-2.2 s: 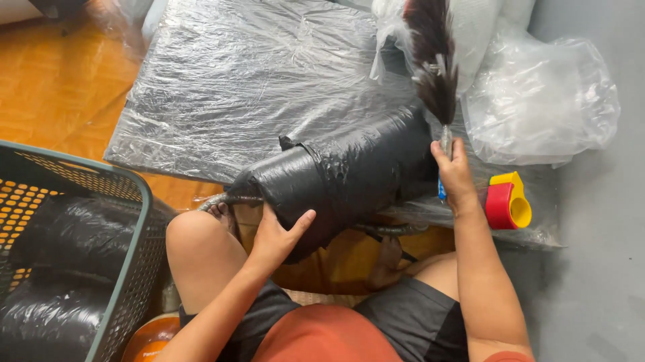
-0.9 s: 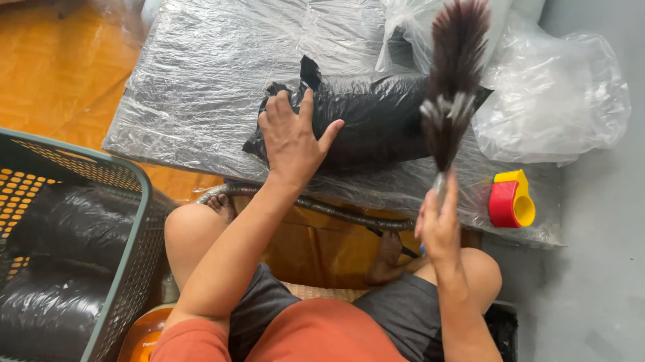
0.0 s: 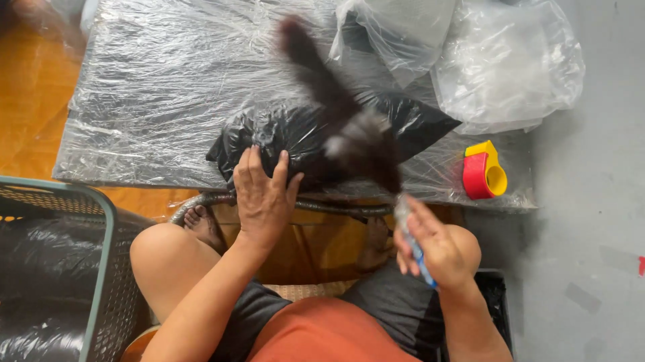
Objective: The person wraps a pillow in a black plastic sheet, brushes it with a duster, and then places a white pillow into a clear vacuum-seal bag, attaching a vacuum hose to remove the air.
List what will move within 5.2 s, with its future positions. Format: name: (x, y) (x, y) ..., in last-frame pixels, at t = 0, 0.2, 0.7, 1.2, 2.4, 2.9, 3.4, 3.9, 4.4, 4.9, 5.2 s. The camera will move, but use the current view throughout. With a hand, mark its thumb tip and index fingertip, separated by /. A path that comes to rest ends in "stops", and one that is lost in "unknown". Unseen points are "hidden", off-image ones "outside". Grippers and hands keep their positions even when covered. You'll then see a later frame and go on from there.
pillow wrapped in black plastic: (328, 139) (318, 141) (322, 125) (322, 100) (308, 90) (298, 85) (291, 70) (312, 70) (343, 83) (350, 86) (361, 78)
feather duster with blue handle: (361, 141) (420, 141) (505, 135) (441, 145) (421, 115) (409, 129) stops
left hand: (301, 173)/(283, 152) (299, 177)/(281, 154) (288, 145)/(268, 123) (272, 90)/(255, 75) (258, 61)/(227, 50) (262, 141)/(233, 148) (263, 118)/(228, 106) (294, 125)/(296, 86) (327, 128)/(264, 57) (295, 137)/(260, 81) (329, 157)/(317, 134)
right hand: (414, 222)/(402, 196) (445, 221)/(433, 197) (464, 202)/(469, 186) (396, 208)/(398, 195) (422, 166)/(440, 153) (390, 87)/(404, 73) (364, 86)/(378, 95) (386, 144)/(385, 143) (369, 70)/(374, 42) (391, 52)/(384, 43) (453, 34)/(404, 20)

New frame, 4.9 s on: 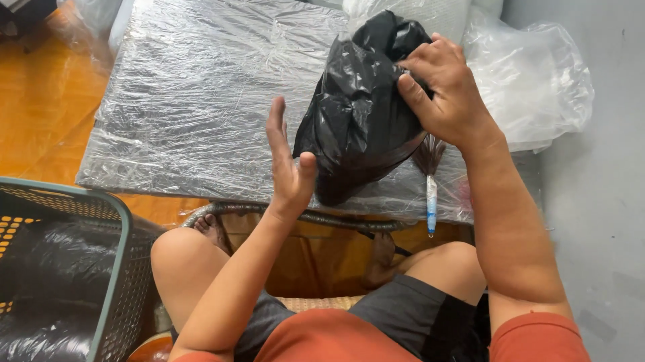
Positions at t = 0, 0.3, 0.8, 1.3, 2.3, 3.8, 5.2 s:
pillow wrapped in black plastic: (361, 109) (371, 101) (372, 108) (327, 147) (322, 137) (302, 139) (297, 142)
left hand: (307, 156)/(276, 102) (338, 175)/(327, 152) (327, 157)/(313, 89) (317, 185)/(299, 157) (326, 201)/(308, 179) (276, 219)/(267, 182) (279, 164)/(280, 169)
right hand: (401, 79)/(394, 69) (460, 62)/(413, 47) (434, 129)/(415, 118) (388, 179)/(383, 152) (355, 194)/(363, 174) (304, 200)/(310, 182) (333, 168)/(328, 163)

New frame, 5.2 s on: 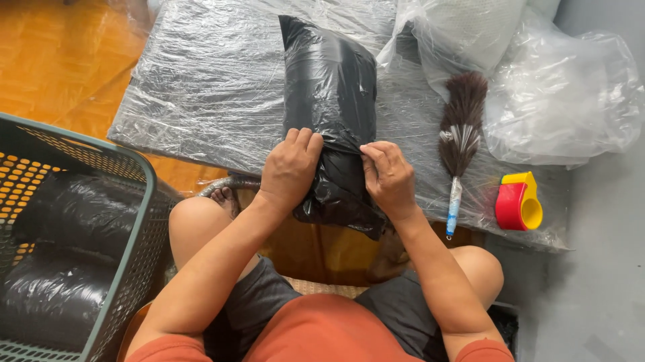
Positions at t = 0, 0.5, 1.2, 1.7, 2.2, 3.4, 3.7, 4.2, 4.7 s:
pillow wrapped in black plastic: (333, 123) (334, 123) (328, 127) (331, 130) (306, 132) (341, 145) (346, 155) (335, 160) (228, 121)
feather duster with blue handle: (460, 143) (460, 143) (460, 143) (460, 143) (460, 143) (457, 113) (437, 140) (422, 142) (422, 142)
left hand: (311, 143)/(312, 148) (329, 162)/(317, 160) (291, 154)/(294, 157) (310, 155)/(294, 159) (297, 149)/(241, 125) (354, 196)/(309, 138) (346, 155)/(299, 105) (294, 157)/(282, 142) (123, 156)/(177, 133)
right hand: (366, 154)/(362, 149) (367, 146)/(369, 150) (374, 158)/(374, 150) (360, 173)/(365, 175) (420, 163)/(436, 148) (471, 173)/(481, 159) (435, 180)/(457, 163) (380, 161)/(358, 156) (364, 130)/(353, 102)

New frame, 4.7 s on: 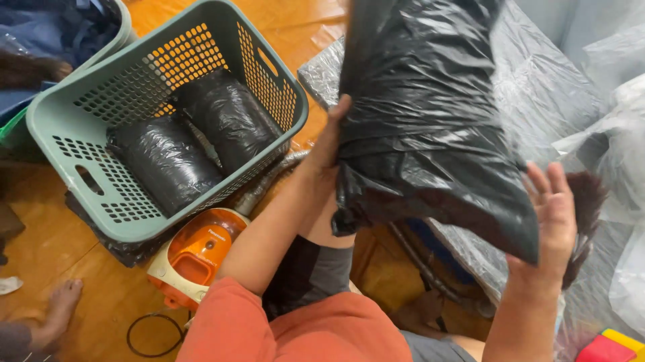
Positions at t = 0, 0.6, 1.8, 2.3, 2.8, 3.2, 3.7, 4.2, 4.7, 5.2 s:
pillow wrapped in black plastic: (428, 116) (210, 94) (229, 97) stops
feather duster with blue handle: (582, 236) (582, 236) (564, 241) outside outside stops
white pillow in clear plastic bag: (623, 141) (623, 141) (623, 141) (623, 141) (623, 141) outside outside (592, 138) (572, 154) (572, 160)
left hand: (348, 95)/(384, 101) (175, 105)/(198, 97) (278, 84)/(267, 100) (484, 164)/(490, 165) (473, 224)/(470, 216) (461, 234)/(455, 222) (485, 188)/(471, 185) (492, 158)/(447, 145) (470, 183)/(452, 165) (428, 187)/(423, 161)
right hand: (559, 199)/(554, 168) (484, 259)/(476, 246) (538, 306)/(553, 307) (644, 334)/outside (577, 175)/outside (641, 148)/outside outside (548, 242)/(607, 238) (576, 277)/(573, 276) (548, 295)/(593, 284)

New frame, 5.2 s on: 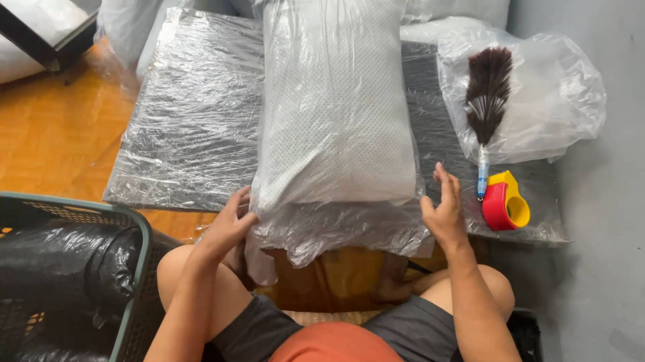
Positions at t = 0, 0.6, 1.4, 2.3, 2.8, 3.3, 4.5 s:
white pillow in clear plastic bag: (338, 106) (341, 96) (321, 105) (326, 120) (321, 123) (320, 132) (316, 154)
gray vacuum hose: (190, 219) (190, 219) (190, 219) hidden hidden hidden (414, 242)
left hand: (260, 208)/(251, 188) (302, 161)/(285, 153) (367, 238)/(366, 216) (228, 206)/(219, 210) (323, 242)/(321, 233) (328, 254)/(332, 258) (354, 255)/(339, 244)
right hand: (422, 198)/(436, 167) (351, 188)/(399, 149) (380, 199)/(376, 196) (413, 235)/(410, 232) (377, 247)/(379, 250) (414, 254)/(410, 253) (408, 251)/(417, 245)

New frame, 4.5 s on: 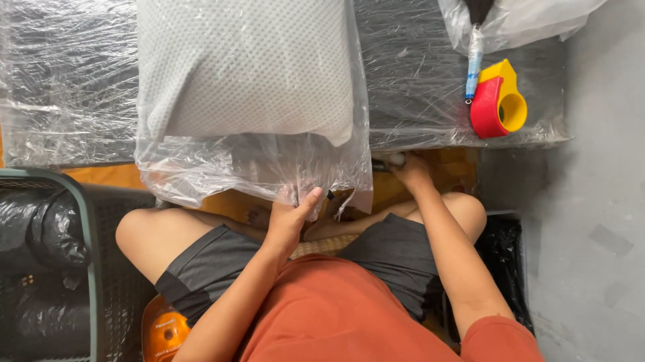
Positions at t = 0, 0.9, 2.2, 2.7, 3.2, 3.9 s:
white pillow in clear plastic bag: (250, 68) (244, 61) (243, 50) (242, 55) stops
gray vacuum hose: (393, 160) (345, 186) (332, 179) (323, 195) (311, 193) (316, 174)
left hand: (318, 188)/(303, 176) (330, 155)/(329, 161) (334, 146)/(328, 148) (332, 154)/(326, 159) (329, 158)/(323, 161) (326, 161)/(319, 157)
right hand: (388, 169)/(399, 160) (359, 190)/(381, 184) (360, 177)/(380, 170) (347, 194)/(362, 150) (339, 191)/(342, 144) (345, 182)/(342, 145)

